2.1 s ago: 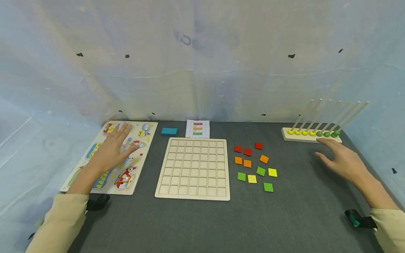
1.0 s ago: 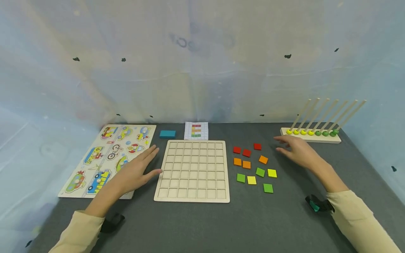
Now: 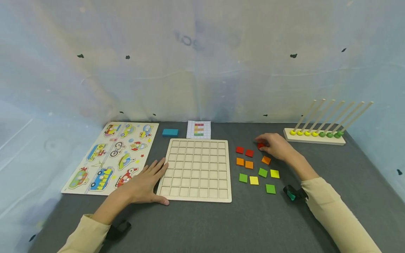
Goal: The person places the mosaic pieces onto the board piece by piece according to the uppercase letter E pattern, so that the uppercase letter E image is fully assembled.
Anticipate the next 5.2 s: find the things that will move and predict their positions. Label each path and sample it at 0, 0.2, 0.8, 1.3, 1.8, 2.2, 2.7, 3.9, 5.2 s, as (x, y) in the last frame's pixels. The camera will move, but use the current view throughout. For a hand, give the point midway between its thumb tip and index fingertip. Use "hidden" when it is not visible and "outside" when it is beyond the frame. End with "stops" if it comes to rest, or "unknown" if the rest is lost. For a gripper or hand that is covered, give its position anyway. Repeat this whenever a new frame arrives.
red square tile: (261, 145) (261, 146) (246, 142) (230, 144) (217, 146) (208, 146) (193, 149) (190, 151) (190, 151)
right hand: (256, 145) (256, 144) (240, 139) (223, 141) (209, 143) (200, 143) (186, 145) (188, 145) (235, 149)

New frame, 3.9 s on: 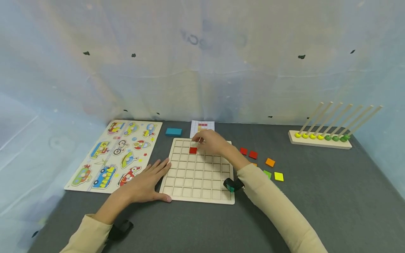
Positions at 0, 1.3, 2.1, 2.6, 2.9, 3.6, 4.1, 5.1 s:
red square tile: (244, 151) (243, 151) (236, 149) (223, 150) (217, 151) (202, 150) stops
right hand: (192, 145) (238, 150) (230, 145) (216, 145) (209, 145) (195, 146) (195, 149) (241, 149)

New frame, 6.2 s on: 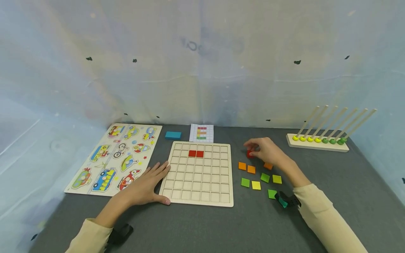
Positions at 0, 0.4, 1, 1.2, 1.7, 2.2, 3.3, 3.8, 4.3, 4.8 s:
red square tile: (251, 154) (240, 153) (222, 154) (216, 154) (208, 154) stops
right hand: (245, 151) (234, 150) (215, 150) (210, 150) (201, 151) (201, 152) (239, 155) (271, 166) (272, 177) (272, 177)

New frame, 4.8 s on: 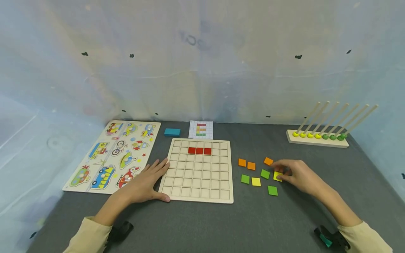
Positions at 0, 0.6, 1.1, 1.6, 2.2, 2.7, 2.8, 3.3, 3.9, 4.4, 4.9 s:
yellow square tile: (278, 176) (271, 167) (253, 162) (238, 160) (221, 158) (205, 154) (200, 155) (191, 157) stops
right hand: (272, 174) (265, 164) (247, 159) (232, 157) (214, 154) (197, 152) (193, 152) (184, 153) (184, 154) (196, 158) (231, 157)

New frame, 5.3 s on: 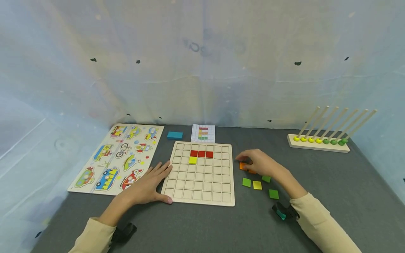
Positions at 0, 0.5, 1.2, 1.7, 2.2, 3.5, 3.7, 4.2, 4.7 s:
orange square tile: (243, 166) (243, 166) (225, 162) (208, 163) (193, 165) stops
right hand: (237, 165) (236, 161) (217, 159) (199, 162) (185, 163) (193, 165) (205, 165) (239, 162) (247, 168)

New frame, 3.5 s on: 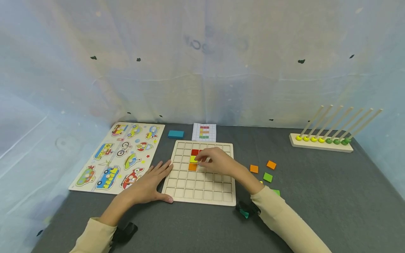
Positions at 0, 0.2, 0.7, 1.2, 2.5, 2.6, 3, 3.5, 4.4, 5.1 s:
orange square tile: (254, 169) (254, 169) (254, 169) (253, 169) (223, 161) (218, 161) (203, 163) (201, 168) stops
right hand: (194, 164) (206, 164) (240, 161) (248, 167) (216, 158) (212, 159) (198, 161) (195, 165) (210, 164) (262, 161)

